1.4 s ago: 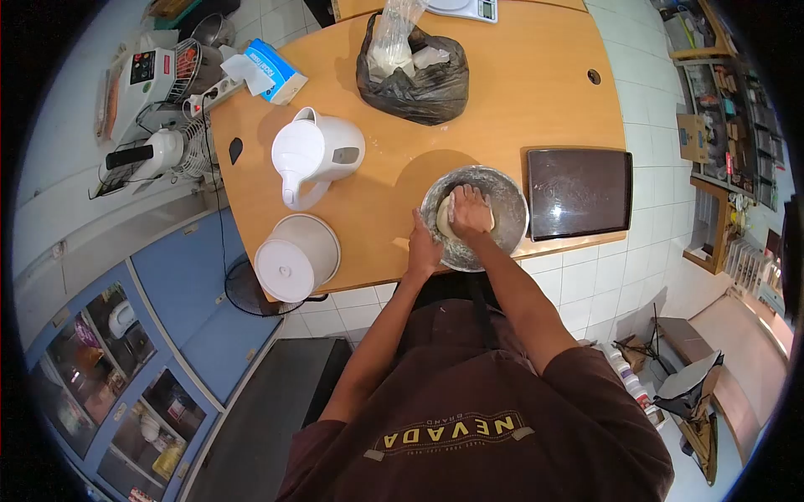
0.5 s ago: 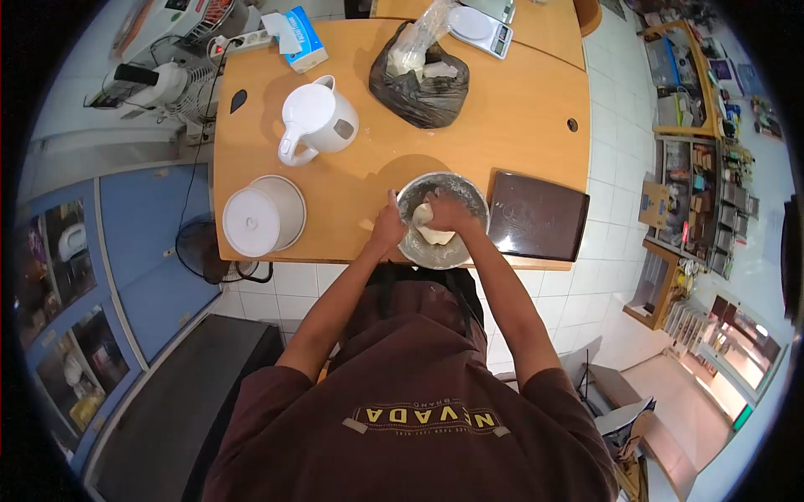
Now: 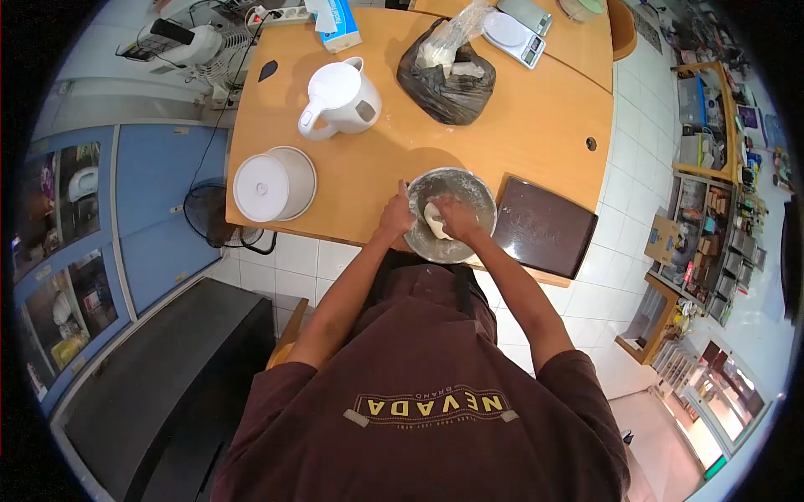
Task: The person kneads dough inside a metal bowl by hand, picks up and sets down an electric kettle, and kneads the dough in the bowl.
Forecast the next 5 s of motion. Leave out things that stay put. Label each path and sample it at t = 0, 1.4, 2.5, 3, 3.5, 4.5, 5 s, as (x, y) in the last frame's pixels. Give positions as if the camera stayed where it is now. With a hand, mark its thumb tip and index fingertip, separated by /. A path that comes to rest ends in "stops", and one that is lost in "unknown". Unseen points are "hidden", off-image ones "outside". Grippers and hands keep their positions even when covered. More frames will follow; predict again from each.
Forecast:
right hand: (442, 223)/(431, 198) (438, 236)/(434, 204) (426, 222)/(425, 199) (426, 230)/(439, 198) (437, 219)/(436, 197) (442, 231)/(451, 203) (436, 224)/(455, 196)

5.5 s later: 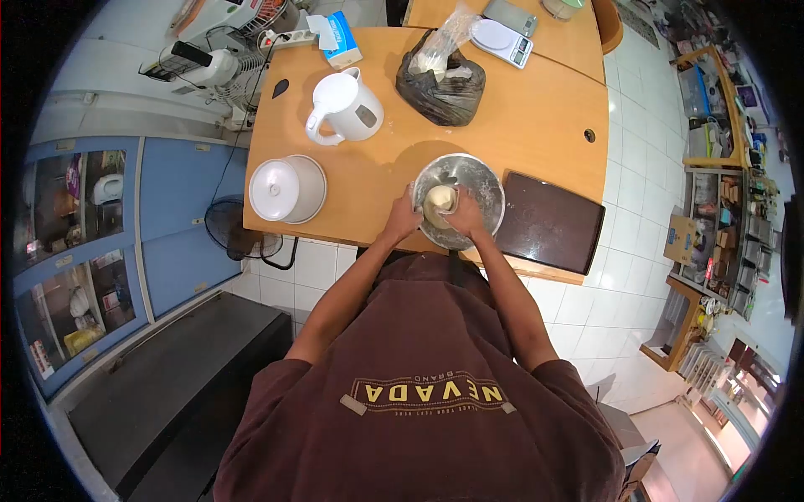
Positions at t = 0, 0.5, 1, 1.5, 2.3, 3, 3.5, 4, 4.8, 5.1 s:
ball of dough: (441, 203) (443, 198) (430, 198) (432, 212) (417, 190) (434, 209) (435, 197) (438, 198) (430, 218) (429, 203)
metal mixing bowl: (459, 201) (437, 200) stops
left hand: (421, 208)/(418, 181) (399, 204)/(394, 182) (414, 172)/(431, 176) (417, 177)/(444, 186) (415, 173)/(427, 171) (437, 198)/(440, 195) (424, 191)/(428, 192) (418, 184)/(422, 189) (421, 187)/(443, 194) (416, 189)/(428, 195)
right hand: (437, 212)/(455, 188) (447, 192)/(455, 182) (428, 195)/(432, 176) (440, 190)/(438, 167) (422, 205)/(427, 172) (429, 178)/(426, 177) (442, 181)/(447, 173) (438, 190)/(439, 181) (428, 180)/(432, 183) (436, 175)/(445, 180)

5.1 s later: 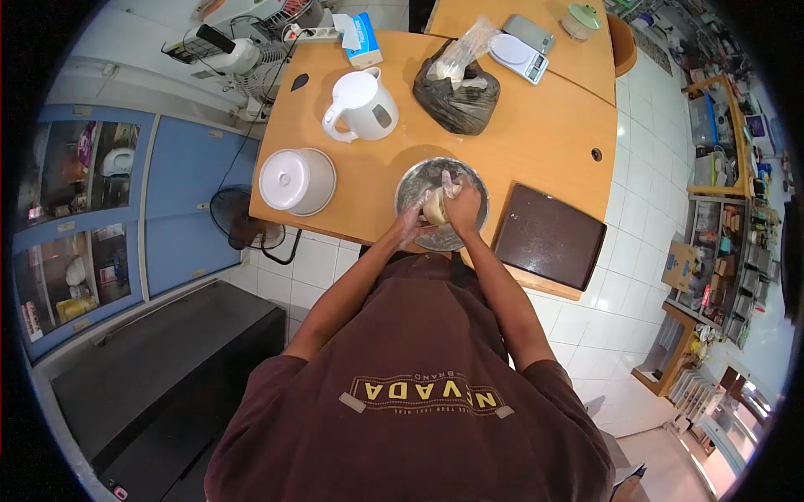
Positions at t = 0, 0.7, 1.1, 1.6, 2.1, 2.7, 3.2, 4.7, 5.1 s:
left hand: (424, 191)/(435, 198) (405, 198)/(403, 176) (402, 199)/(404, 180) (407, 196)/(405, 172) (406, 194)/(404, 171) (407, 195)/(404, 175) (407, 192)/(405, 173) (388, 188)/(382, 179) (362, 198)/(363, 190)
right hand: (445, 179)/(453, 184) (423, 214)/(426, 200) (417, 192)/(426, 189) (427, 193)/(438, 194) (426, 200)/(433, 202) (441, 175)/(446, 180) (453, 185)/(461, 191) (444, 203)/(444, 195) (424, 191)/(419, 189)

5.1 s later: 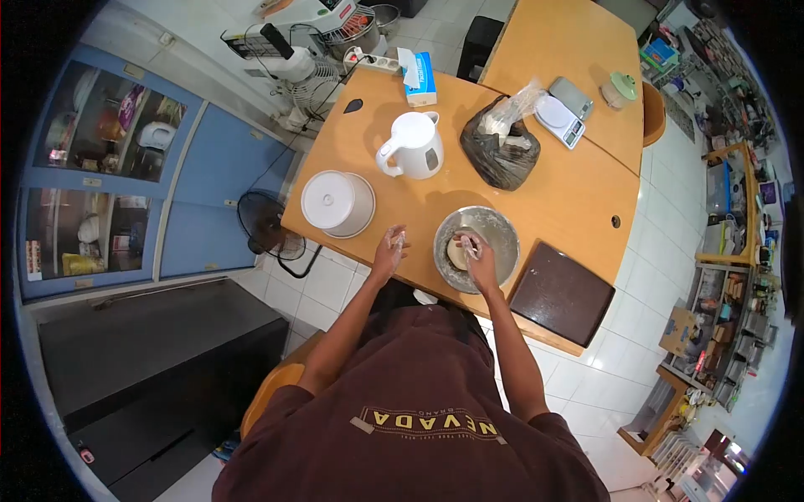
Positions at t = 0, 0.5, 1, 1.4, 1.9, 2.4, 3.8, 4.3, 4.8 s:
white electric kettle: (415, 146) (415, 146) (417, 151) (421, 177) (417, 198) (463, 242) (505, 288) stops
left hand: (402, 233)/(403, 226) (366, 170)/(366, 159) (374, 183)/(383, 177) (379, 165)/(387, 168) (383, 166)/(391, 173) (421, 207)/(437, 209) (476, 263)/(485, 268) (481, 268)/(489, 275) (483, 271)/(491, 276)
right hand: (463, 238)/(458, 236) (405, 160)/(401, 161) (393, 160)/(399, 163) (414, 196)/(421, 190) (405, 213)/(412, 207) (459, 271)/(466, 269) (506, 319)/(515, 314) stops

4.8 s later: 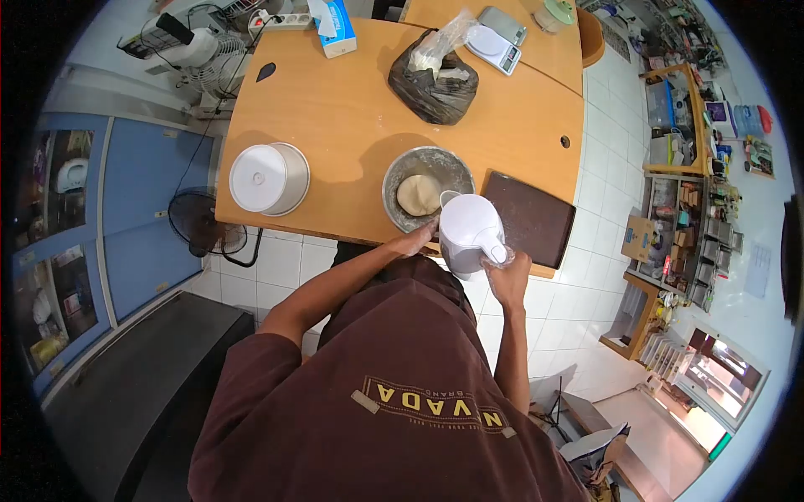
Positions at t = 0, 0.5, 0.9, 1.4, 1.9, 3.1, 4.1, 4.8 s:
white electric kettle: (471, 232) (470, 230) (470, 230) (477, 233) (460, 214) (325, 109) stops
left hand: (443, 214)/(451, 218) (443, 213)/(453, 217) (447, 215)/(457, 215) (445, 207)/(453, 212) (418, 188)/(424, 180) (290, 72)/(310, 80) (290, 105)/(303, 100) (393, 205)/(379, 178)
right hand: (484, 258)/(491, 254) (484, 253)/(491, 251) (483, 252)/(492, 248) (492, 265)/(496, 258) (482, 253)/(487, 247) (329, 129)/(334, 120) (342, 146)/(358, 125) (430, 188)/(435, 177)

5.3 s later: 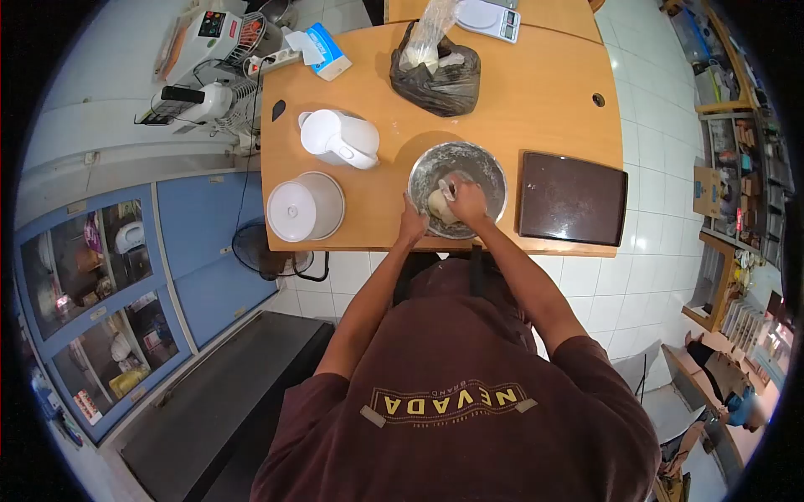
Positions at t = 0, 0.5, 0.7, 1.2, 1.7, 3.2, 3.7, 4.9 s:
ball of dough: (443, 205) (445, 206) (446, 199) (449, 194) (455, 197) (454, 185) (461, 207) (452, 199)
right hand: (442, 190)/(450, 187) (430, 199)/(432, 186) (436, 184)/(440, 177) (444, 188)/(452, 166) (449, 197)/(449, 168) (447, 186)/(455, 165) (452, 203)/(458, 186) (447, 200)/(450, 181)

